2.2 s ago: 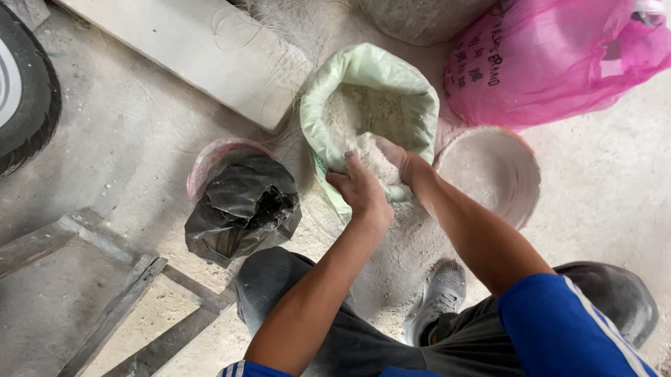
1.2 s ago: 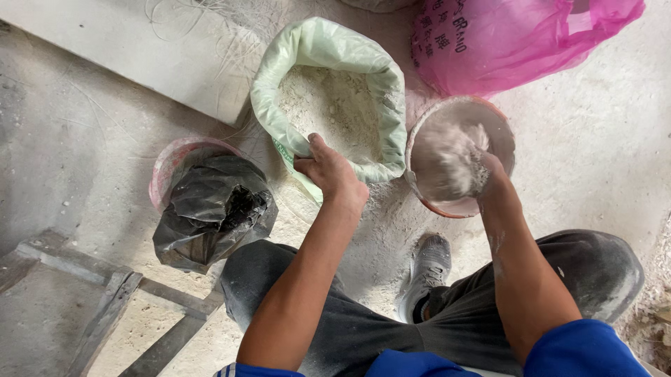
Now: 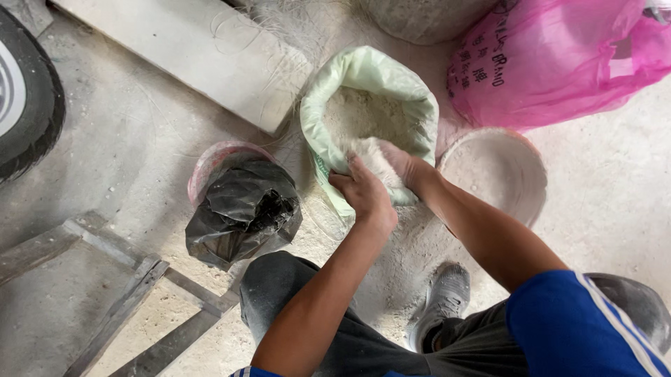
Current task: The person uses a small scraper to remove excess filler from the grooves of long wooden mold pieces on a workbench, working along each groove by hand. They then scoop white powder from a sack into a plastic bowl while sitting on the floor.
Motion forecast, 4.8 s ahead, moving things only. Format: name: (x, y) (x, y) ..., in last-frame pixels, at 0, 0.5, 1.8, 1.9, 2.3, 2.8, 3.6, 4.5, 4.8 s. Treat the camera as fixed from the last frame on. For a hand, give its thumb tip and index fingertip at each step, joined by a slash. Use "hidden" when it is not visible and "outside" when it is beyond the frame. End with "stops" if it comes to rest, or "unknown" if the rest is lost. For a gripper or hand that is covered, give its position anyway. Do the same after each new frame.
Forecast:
light green sack of white powder: (368, 126) (366, 129) (369, 125) (376, 123) (369, 123) (368, 128) (372, 124) (380, 120) (376, 121)
small powder-coated scraper: (371, 159) (481, 177) hidden hidden (381, 148) (500, 191) (382, 129) (389, 151) (470, 160)
left hand: (352, 155)/(339, 164) (351, 154)/(340, 167) (347, 153)/(337, 160) (352, 154)/(345, 163) (355, 150)/(340, 160) (355, 153)/(341, 168) (354, 153)/(342, 164) (365, 146)/(351, 159) (365, 145)/(352, 160)
right hand: (363, 145)/(350, 151) (496, 152)/(470, 148) (362, 144)/(367, 144) (367, 158)/(370, 160) (375, 131)/(366, 139) (493, 158)/(476, 159) (381, 129)/(379, 124) (381, 141)/(370, 144) (451, 159)/(450, 155)

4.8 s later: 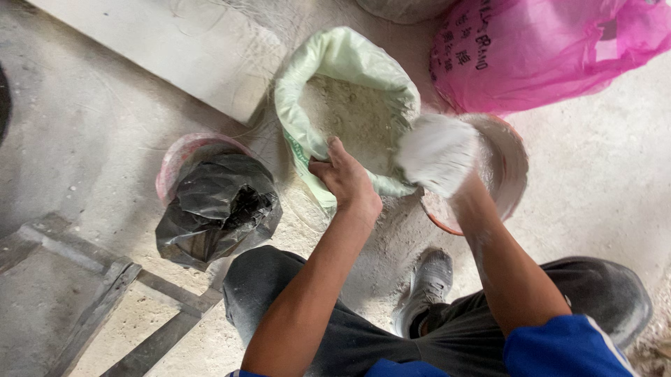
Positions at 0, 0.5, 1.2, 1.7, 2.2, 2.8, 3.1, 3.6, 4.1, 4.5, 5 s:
small powder-coated scraper: (438, 153) (477, 179) hidden hidden (385, 141) (473, 180) (473, 157) (430, 151) (384, 145) (483, 188) (494, 180)
left hand: (333, 140)/(323, 154) (334, 138)/(324, 151) (323, 143)/(315, 151) (332, 141)/(319, 149) (331, 139)/(320, 151) (331, 143)/(317, 155) (328, 143)/(318, 158) (325, 144)/(320, 156) (331, 142)/(323, 157) (348, 131)/(320, 156) (356, 131)/(308, 127)
right hand: (419, 152)/(418, 148) (469, 165)/(472, 166) (315, 102)/(322, 108) (349, 157)/(352, 161) (369, 147)/(364, 149) (467, 172)/(462, 171) (472, 140)/(468, 133) (344, 146)/(346, 140) (406, 126)/(383, 137) (483, 171)/(470, 173) (494, 175)/(498, 187)

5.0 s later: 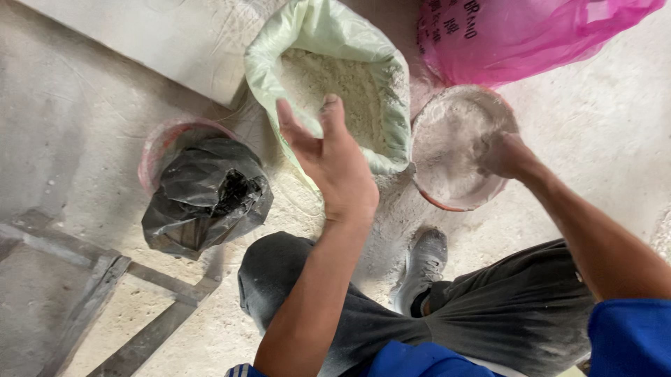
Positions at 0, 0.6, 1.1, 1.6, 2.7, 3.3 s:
light green sack of white powder: (327, 90) (327, 90) (327, 90) (327, 90) (327, 90) (309, 113)
small powder-coated scraper: (482, 151) (322, 74) (194, 149) hidden (425, 166) (472, 160)
left hand: (335, 103)/(288, 104) (414, 121)/(405, 102) (405, 136)/(396, 118) (398, 127)/(387, 113) (375, 85)/(376, 73) (372, 172)/(369, 172)
right hand: (483, 145)/(487, 158) (304, 95)/(305, 90) (186, 155)/(187, 151) (188, 176)/(191, 165) (436, 179)/(425, 168) (474, 147)/(477, 162)

